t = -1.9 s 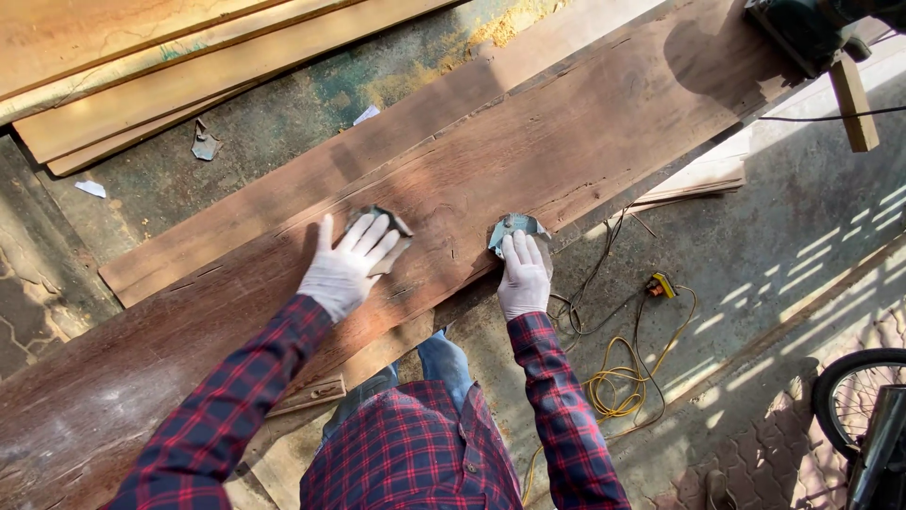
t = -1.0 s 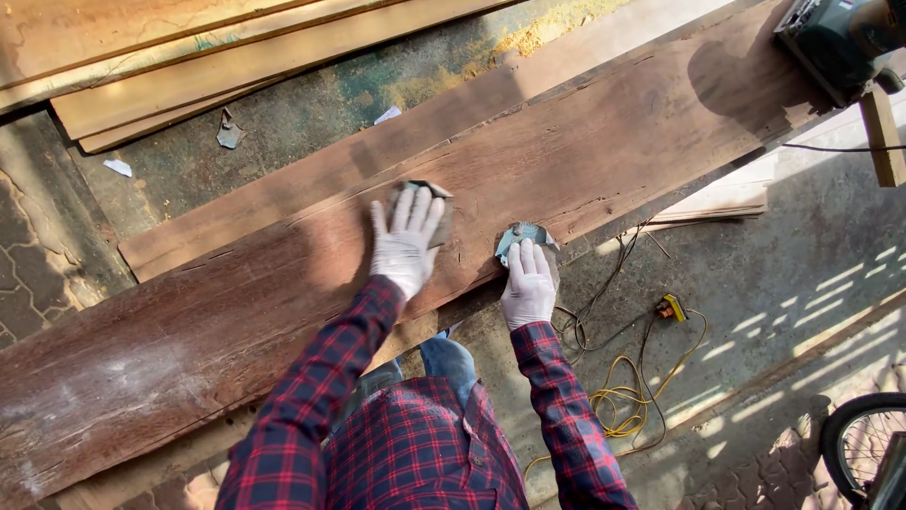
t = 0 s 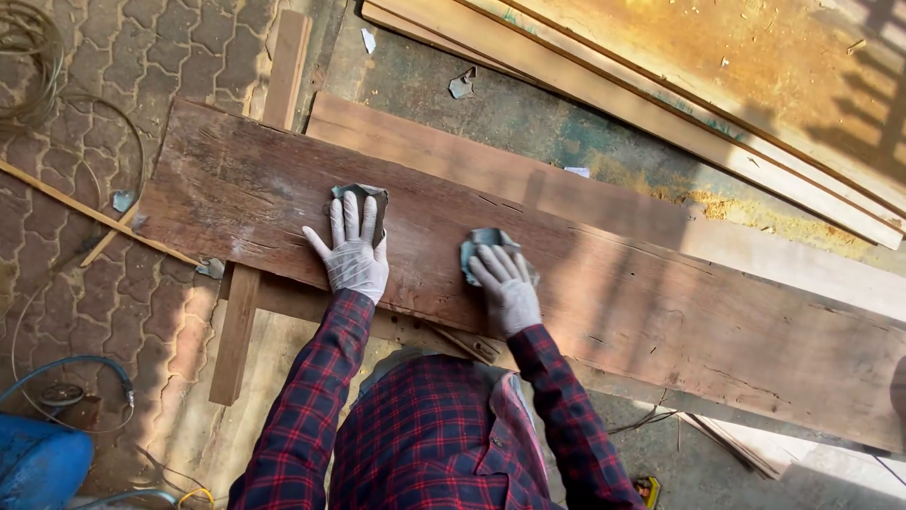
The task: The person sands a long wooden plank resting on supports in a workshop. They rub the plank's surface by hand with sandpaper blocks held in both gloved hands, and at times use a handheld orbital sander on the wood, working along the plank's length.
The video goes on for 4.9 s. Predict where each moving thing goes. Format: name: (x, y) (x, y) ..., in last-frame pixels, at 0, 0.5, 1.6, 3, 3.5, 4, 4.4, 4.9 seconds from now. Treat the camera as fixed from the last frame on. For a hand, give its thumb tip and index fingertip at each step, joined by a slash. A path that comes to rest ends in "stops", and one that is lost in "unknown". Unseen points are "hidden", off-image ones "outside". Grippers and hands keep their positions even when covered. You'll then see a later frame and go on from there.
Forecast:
dark gray-brown sandpaper piece: (361, 213) (349, 213) (344, 224) (344, 225) (343, 226) (348, 219) (372, 201) (380, 192)
crumpled light blue sandpaper piece: (491, 256) (431, 227) (461, 223) (489, 331) (440, 326) (423, 301) (645, 303) (660, 273)
left hand: (387, 236)/(371, 196) (376, 238)/(357, 198) (372, 245)/(344, 207) (372, 240)/(346, 209) (368, 239)/(342, 208) (378, 237)/(351, 202) (396, 230)/(381, 188) (403, 221)/(390, 178)
right hand: (493, 288)/(478, 261) (437, 259)/(422, 234) (465, 251)/(450, 229) (506, 356)/(476, 337) (456, 360)/(435, 339) (434, 340)/(416, 310) (605, 325)/(612, 300) (626, 293)/(635, 268)

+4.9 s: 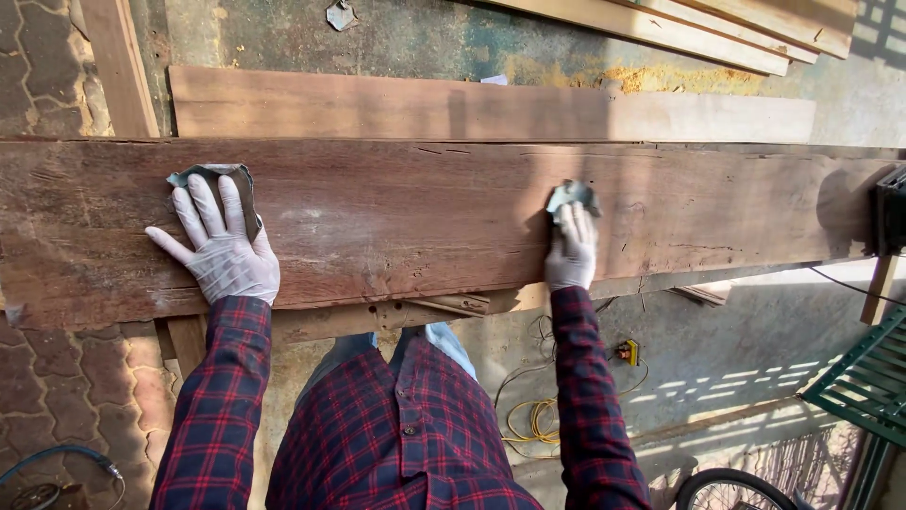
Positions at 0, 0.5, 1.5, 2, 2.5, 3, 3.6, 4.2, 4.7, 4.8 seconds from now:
dark gray-brown sandpaper piece: (219, 198) (218, 204) (204, 213) (114, 256) (105, 256) (92, 260) (67, 264) (84, 257) (223, 193) (405, 200)
crumpled light blue sandpaper piece: (572, 205) (519, 188) (363, 233) (207, 191) (209, 189) (64, 174) (14, 187) (131, 190) (536, 220) (537, 219)
left hand: (266, 225)/(225, 176) (262, 226)/(226, 182) (243, 235)/(196, 195) (172, 252)/(91, 242) (158, 247)/(82, 243) (131, 247)/(67, 247) (114, 252)/(54, 253) (130, 246)/(68, 241) (287, 206)/(225, 178) (420, 225)/(384, 175)
right hand: (543, 233)/(547, 206) (500, 227)/(497, 192) (383, 260)/(360, 236) (239, 223)/(201, 209) (231, 220)/(188, 202) (117, 210)/(67, 195) (95, 223)/(35, 214) (175, 229)/(132, 207) (526, 249)/(526, 221) (525, 250)/(526, 222)

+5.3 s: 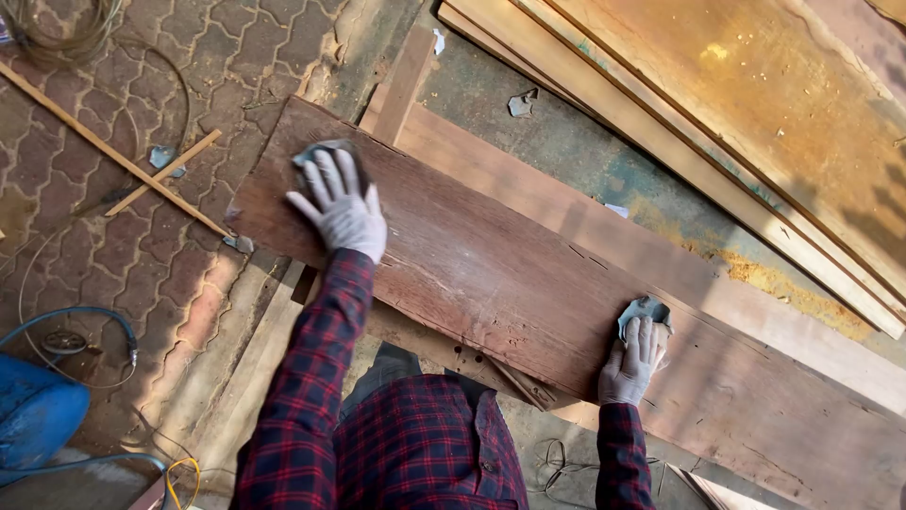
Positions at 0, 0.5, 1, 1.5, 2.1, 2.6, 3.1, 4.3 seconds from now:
dark gray-brown sandpaper piece: (331, 167) (263, 174) (356, 219) (473, 304) (261, 176) (263, 175) (266, 177) (220, 166)
crumpled light blue sandpaper piece: (646, 320) (641, 320) (640, 323) (639, 323) (372, 279) (325, 249) (443, 262) (608, 297)
left hand: (380, 194)/(348, 156) (325, 195)/(300, 159) (382, 256)/(368, 210) (468, 342)/(477, 292) (296, 209)/(280, 162) (300, 210)/(281, 161) (301, 212)/(285, 163) (228, 163)/(233, 179)
right hand: (619, 343)/(633, 320) (617, 341)/(629, 319) (616, 348)/(626, 325) (614, 346)/(628, 324) (363, 315)/(365, 282) (325, 279)/(327, 250) (427, 288)/(431, 258) (581, 306)/(598, 290)

